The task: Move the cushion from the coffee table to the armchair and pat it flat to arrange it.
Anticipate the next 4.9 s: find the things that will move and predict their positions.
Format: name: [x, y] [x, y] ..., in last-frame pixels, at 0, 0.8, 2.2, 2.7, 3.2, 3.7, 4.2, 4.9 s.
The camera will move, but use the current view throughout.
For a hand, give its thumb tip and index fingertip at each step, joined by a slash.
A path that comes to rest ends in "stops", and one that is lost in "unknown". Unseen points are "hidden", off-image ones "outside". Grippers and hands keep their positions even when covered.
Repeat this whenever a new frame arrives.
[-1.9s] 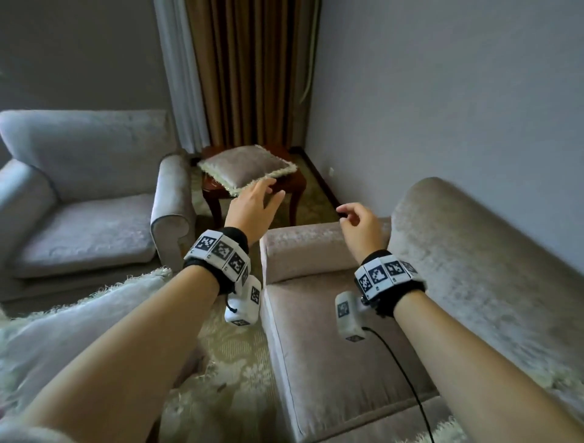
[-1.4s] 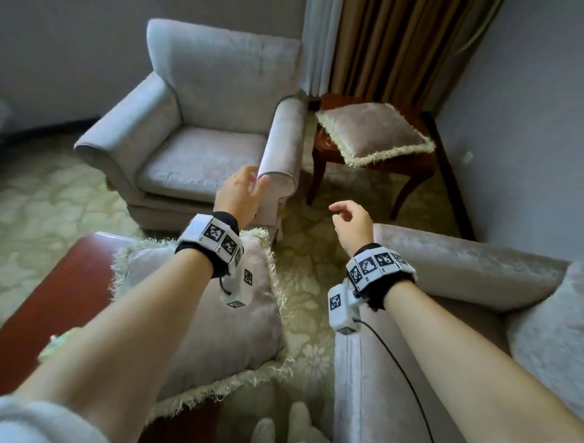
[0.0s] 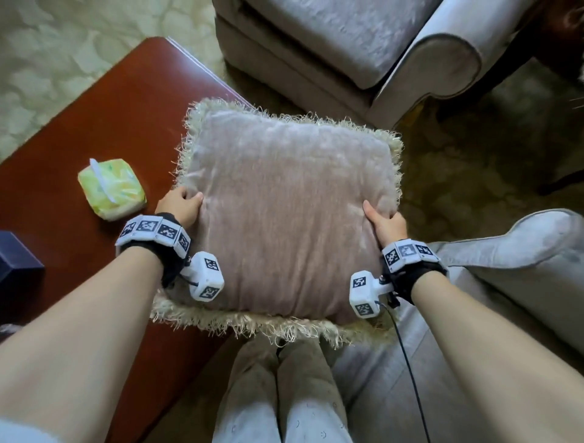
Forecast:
fringed beige velvet cushion: [287, 219] outside outside outside outside outside stops
left hand: [200, 194]/[194, 206] outside outside outside outside outside outside outside
right hand: [365, 204]/[387, 211] outside outside outside outside outside outside outside

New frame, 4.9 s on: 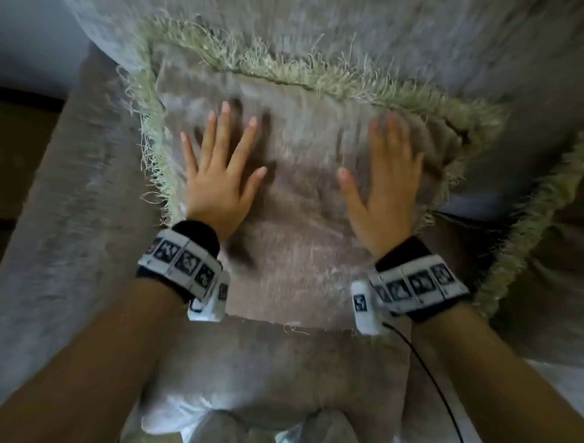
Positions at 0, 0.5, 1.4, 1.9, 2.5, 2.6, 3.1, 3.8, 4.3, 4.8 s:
left hand: [264, 162]/[247, 113] [260, 203]/[254, 164] [298, 185]/[291, 134] [270, 172]/[265, 134] [283, 174]/[274, 127] [265, 159]/[246, 112] [263, 202]/[256, 164] [239, 232]/[221, 195] [269, 169]/[242, 121] [201, 123]/[158, 120]
right hand: [342, 160]/[379, 113] [299, 200]/[307, 161] [333, 179]/[364, 126] [334, 175]/[354, 138] [342, 197]/[375, 140] [366, 168]/[397, 126] [337, 209]/[353, 177] [346, 234]/[371, 200] [388, 174]/[449, 140] [417, 167]/[432, 185]

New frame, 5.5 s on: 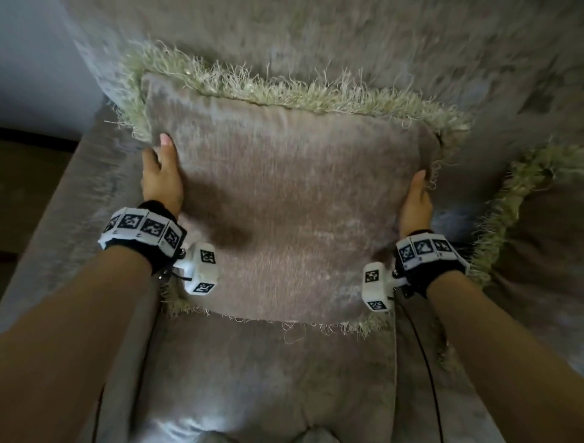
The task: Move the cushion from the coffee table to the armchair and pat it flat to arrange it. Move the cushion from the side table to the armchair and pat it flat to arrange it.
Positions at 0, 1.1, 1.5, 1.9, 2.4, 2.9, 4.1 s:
fringed beige velvet cushion: [287, 201] outside outside hidden hidden hidden hidden

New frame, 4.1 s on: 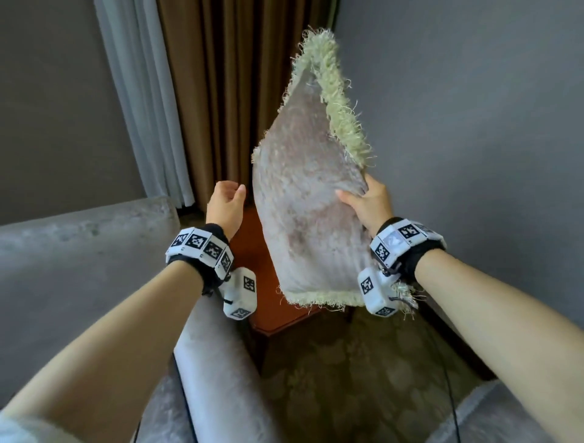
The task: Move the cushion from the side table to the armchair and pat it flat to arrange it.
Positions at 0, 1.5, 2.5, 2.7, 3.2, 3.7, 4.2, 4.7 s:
fringed beige velvet cushion: [315, 196] outside [8, 369] [11, 370] [19, 362] [29, 360] stops
left hand: [240, 184]/[237, 185] outside outside outside outside outside outside [0, 386]/outside
right hand: [336, 191]/[342, 176] [60, 313]/[91, 297] [76, 333]/[119, 317] [79, 330]/[112, 331] [91, 321]/[126, 308] [58, 346]/[72, 318] [40, 350]/[55, 321] [47, 364]/[47, 335]

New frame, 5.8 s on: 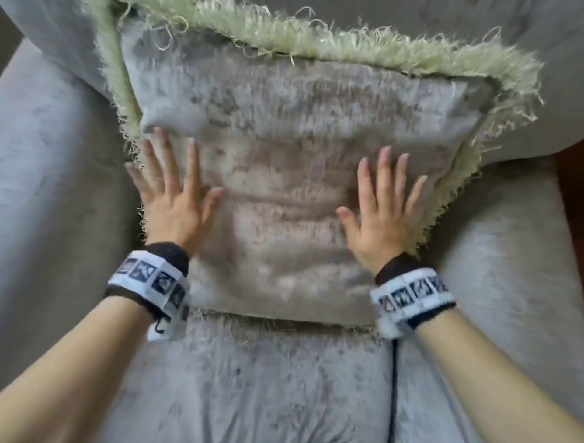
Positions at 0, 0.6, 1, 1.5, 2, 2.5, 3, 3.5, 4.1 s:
fringed beige velvet cushion: [297, 178] [297, 178] [297, 178] [297, 178] [297, 178] [297, 178] [297, 178] [297, 178] [293, 209]
left hand: [220, 180]/[190, 132] [231, 133]/[200, 88] [228, 147]/[191, 96] [272, 223]/[263, 180] [205, 216]/[169, 184] [261, 233]/[256, 192] [220, 196]/[205, 157] [203, 98]/[175, 38] [167, 179]/[157, 195]
right hand: [338, 197]/[362, 151] [396, 128]/[437, 102] [397, 155]/[459, 119] [320, 226]/[337, 185] [330, 235]/[352, 201] [320, 241]/[341, 202] [385, 209]/[417, 178] [455, 144]/[518, 115] [398, 220]/[397, 236]

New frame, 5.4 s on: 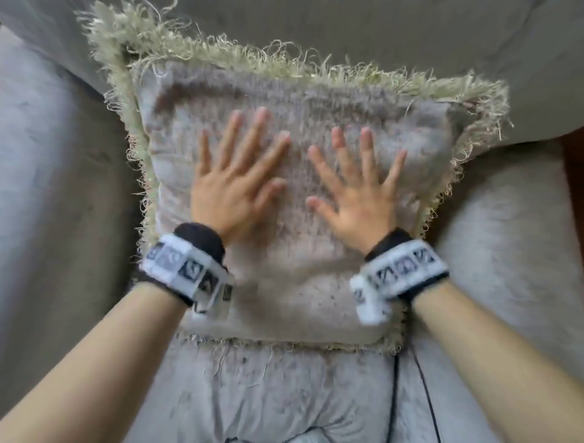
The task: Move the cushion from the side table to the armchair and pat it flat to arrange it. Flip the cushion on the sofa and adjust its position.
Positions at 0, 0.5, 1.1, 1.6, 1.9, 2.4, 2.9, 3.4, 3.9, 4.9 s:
fringed beige velvet cushion: [297, 206] [297, 206] [297, 206] [297, 206] [297, 206] [292, 194] [285, 202] [285, 202] [285, 202] hidden
left hand: [278, 179]/[275, 129] [218, 119]/[194, 76] [247, 211]/[237, 170] [193, 237]/[157, 199] [207, 238]/[178, 199] [124, 106]/[137, 147] [114, 112]/[103, 100] unknown
right hand: [311, 196]/[322, 141] [366, 140]/[396, 105] [337, 214]/[348, 177] [410, 238]/[451, 221] [388, 241]/[419, 219] [460, 153]/[429, 171] [497, 174]/[477, 181] unknown

